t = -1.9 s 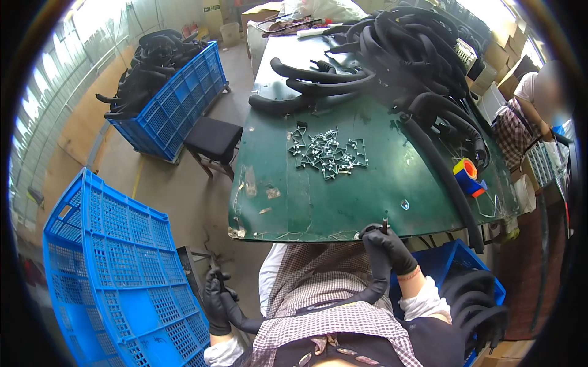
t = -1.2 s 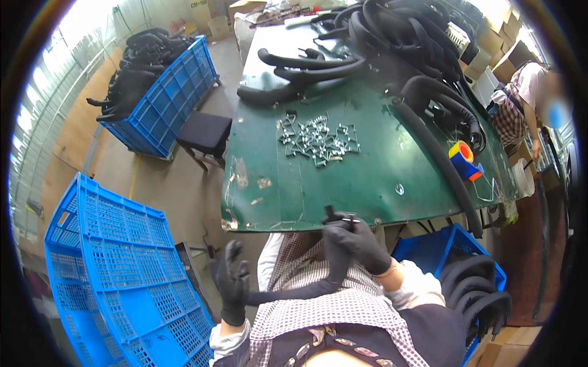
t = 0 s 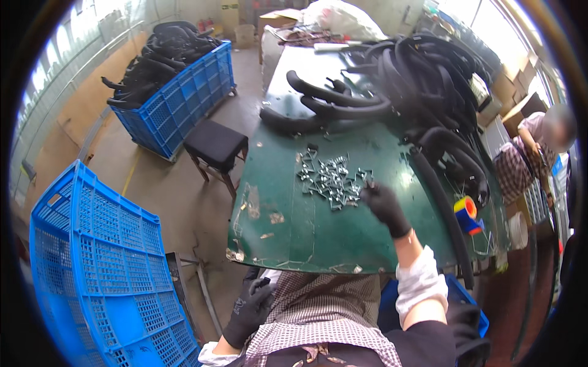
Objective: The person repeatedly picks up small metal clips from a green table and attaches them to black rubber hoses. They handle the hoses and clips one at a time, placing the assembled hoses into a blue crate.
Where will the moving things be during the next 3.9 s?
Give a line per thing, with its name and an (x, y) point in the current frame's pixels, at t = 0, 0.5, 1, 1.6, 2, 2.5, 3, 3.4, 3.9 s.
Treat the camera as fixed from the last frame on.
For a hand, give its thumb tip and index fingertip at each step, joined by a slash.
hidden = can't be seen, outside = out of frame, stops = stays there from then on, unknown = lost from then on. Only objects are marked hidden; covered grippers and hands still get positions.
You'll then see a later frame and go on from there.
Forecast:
black foam-covered hose: (251, 277) (243, 282) (244, 285) (243, 292) (243, 291) (241, 292) (244, 293) (244, 295) (242, 302)
flat metal hand tool: (348, 220) (288, 296) (291, 290) (297, 290) (315, 275) (293, 295) (293, 292) (314, 275) (301, 287)
small metal clip: (369, 184) hidden hidden hidden (291, 285) (280, 310) (281, 307) (294, 290) (289, 301)
left hand: (270, 299)/(271, 287) (281, 297)/(273, 286) (285, 302)/(281, 291) (292, 307)/(285, 301) (282, 309)/(266, 291) (295, 316)/(270, 287) (290, 320)/(283, 304) (285, 317)/(277, 301) (288, 321)/(282, 306)
right hand: (359, 193)/(361, 191) (280, 301)/(274, 290) (282, 303)/(291, 287) (285, 305)/(287, 301) (295, 293)/(290, 283) (285, 317)/(273, 309) (282, 305)/(276, 306) (297, 297)/(294, 292) (292, 309)/(291, 304)

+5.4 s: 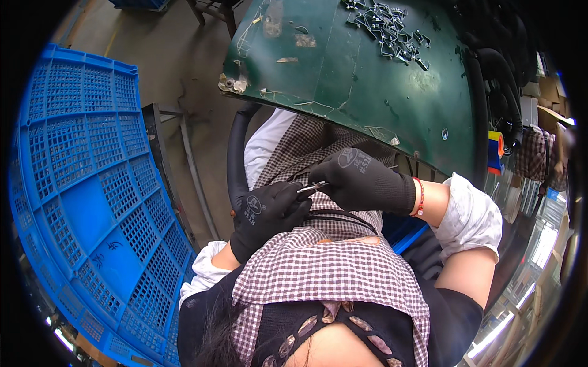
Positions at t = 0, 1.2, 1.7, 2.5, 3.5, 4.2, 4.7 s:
black foam-covered hose: (236, 165) (237, 165) (237, 156) (359, 117) (409, 324) hidden hidden
flat metal hand tool: (335, 182) (372, 160) (383, 138) (432, 130) hidden hidden (468, 147)
left hand: (308, 207)/(304, 189) (307, 205)/(301, 186) (293, 195)/(289, 177) (92, 247)/(109, 249) (378, 145)/(381, 147) (392, 155)/(396, 154) (387, 71)/(386, 62)
right hand: (327, 188)/(322, 184) (349, 185)/(346, 180) (352, 165)/(354, 161) (356, 162)/(353, 118) (431, 323)/(432, 326) (411, 306)/(410, 308) (461, 130)/(462, 127)

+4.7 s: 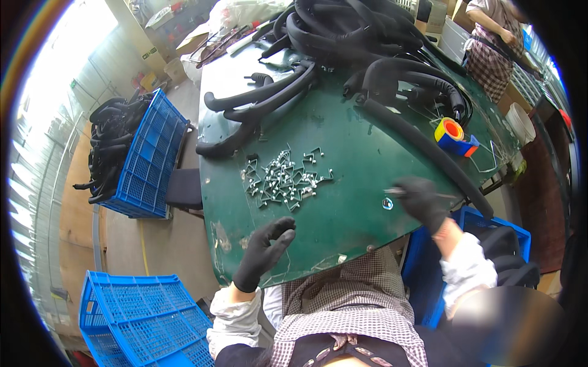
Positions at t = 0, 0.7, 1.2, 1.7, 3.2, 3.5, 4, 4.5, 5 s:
black foam-covered hose: (273, 103) (284, 100) (269, 65) (121, 272) (272, 313) (271, 321) (264, 327) stops
flat metal hand tool: (418, 194) (349, 175) (345, 171) (330, 158) (291, 286) (284, 298) (286, 298) (281, 300) (281, 302)
small metal clip: hidden hidden hidden (324, 149) (277, 293) (271, 303) (268, 252) (260, 256) (259, 259)
left hand: (290, 233)/(292, 221) (279, 119)/(272, 99) (257, 106)/(247, 94) (138, 281)/(135, 265) (293, 319)/(292, 312) (314, 337)/(299, 321) (308, 349)/(293, 329) stops
right hand: (401, 189)/(401, 184) (317, 166)/(320, 161) (313, 164)/(315, 160) (330, 151)/(327, 144) (280, 302)/(266, 300) (276, 304)/(264, 301) (272, 254)/(253, 249) (266, 261)/(248, 256) (266, 263)/(247, 261)

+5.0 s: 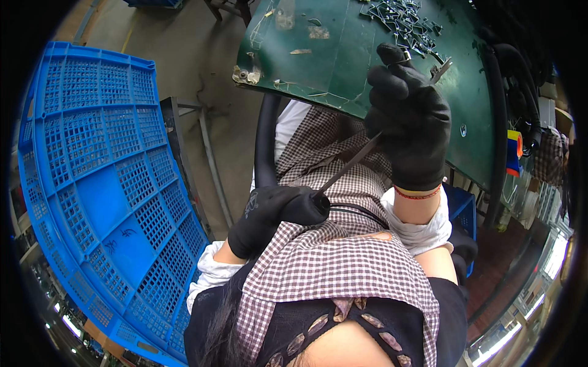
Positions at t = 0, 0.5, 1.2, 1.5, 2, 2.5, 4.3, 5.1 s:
black foam-covered hose: (265, 165) (265, 162) (251, 156) (251, 156) (250, 158) (249, 158) (248, 163) (254, 162)
flat metal hand tool: (377, 138) (392, 150) (361, 133) (357, 131) (330, 153) (337, 143) (344, 144) (345, 149)
small metal clip: (406, 56) (393, 116) (331, 141) (329, 137) (317, 145) (324, 137) hidden hidden
left hand: (308, 226)/(311, 189) (312, 216)/(319, 181) (296, 203)/(284, 154) (302, 202)/(290, 155) (303, 201)/(294, 156) (299, 198)/(293, 153) (310, 193)/(303, 160) (314, 201)/(309, 167)
right hand: (412, 68)/(375, 43) (390, 140)/(369, 102) (339, 150)/(339, 133) (325, 143)/(318, 133) (310, 163)/(306, 150) (317, 147)/(311, 143) (319, 170)/(324, 164) (338, 186)/(330, 152)

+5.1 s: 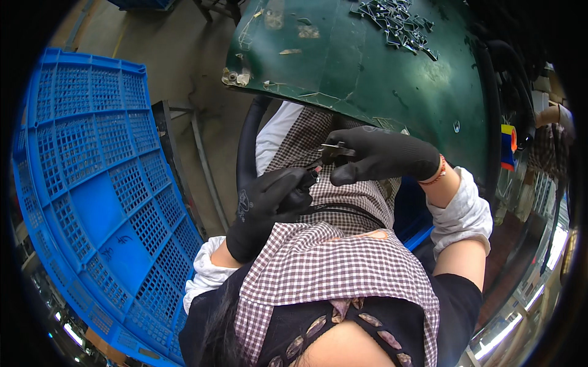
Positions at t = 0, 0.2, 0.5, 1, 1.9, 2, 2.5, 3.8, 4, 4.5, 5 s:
black foam-covered hose: (246, 165) (247, 164) (245, 165) (245, 163) (246, 166) (247, 166) (235, 170) (251, 125) (257, 124) (258, 119) (245, 134)
flat metal hand tool: (338, 150) (336, 154) (330, 183) (342, 161) (383, 154) (383, 155) (344, 137) (398, 44) (388, 46) (415, 46) (346, 159)
small metal clip: hidden (320, 171) (321, 176) (320, 179) (317, 183) (317, 184) (214, 203) hidden hidden hidden hidden
small metal clip: hidden hidden hidden hidden hidden hidden hidden hidden hidden (410, 43) (383, 76)
left hand: (308, 202)/(302, 169) (310, 203)/(303, 172) (309, 204)/(312, 175) (308, 208)/(305, 174) (309, 214)/(307, 182) (310, 214)/(309, 183) (231, 221)/(211, 186) (265, 167)/(254, 132) (268, 171)/(258, 134) (278, 169)/(268, 125) (278, 176)/(286, 159)
right hand: (331, 187)/(323, 153) (329, 180)/(325, 162) (338, 187)/(333, 178) (347, 177)/(343, 157) (337, 190)/(335, 186) (342, 192)/(342, 187) (347, 157)/(341, 142) (392, 50)/(394, 48) (394, 49)/(393, 46) (412, 49)/(412, 34) (333, 165)/(314, 119)

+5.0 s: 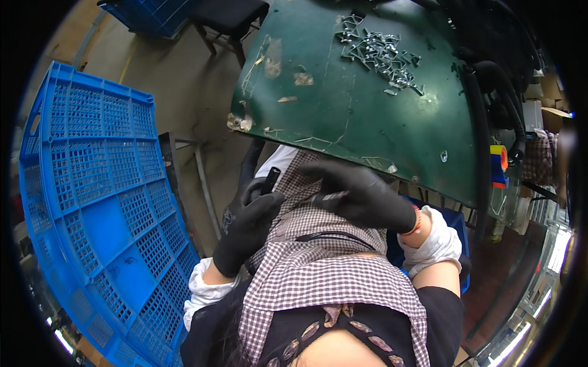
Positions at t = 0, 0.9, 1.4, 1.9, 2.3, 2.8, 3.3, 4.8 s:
black foam-covered hose: (247, 174) (245, 186) (246, 189) (247, 193) stops
flat metal hand tool: (334, 196) (302, 210) (337, 183) (320, 186) (314, 191) (317, 204) (324, 212) (373, 185)
small metal clip: (369, 117) (295, 216) (314, 190) (314, 201) hidden hidden hidden (317, 220)
left hand: (277, 211)/(283, 197) (290, 224)/(293, 206) (296, 224)/(285, 200) (303, 232)/(294, 208) (298, 235)/(296, 216) (301, 237)/(296, 217) (306, 239)/(301, 215) (299, 235)/(301, 225)
right hand: (324, 202)/(307, 163) (286, 232)/(290, 216) (307, 211)/(307, 196) (317, 217)/(324, 206) (313, 228)/(322, 220) (317, 228)/(315, 221) (325, 220)/(321, 214) (340, 219)/(338, 215)

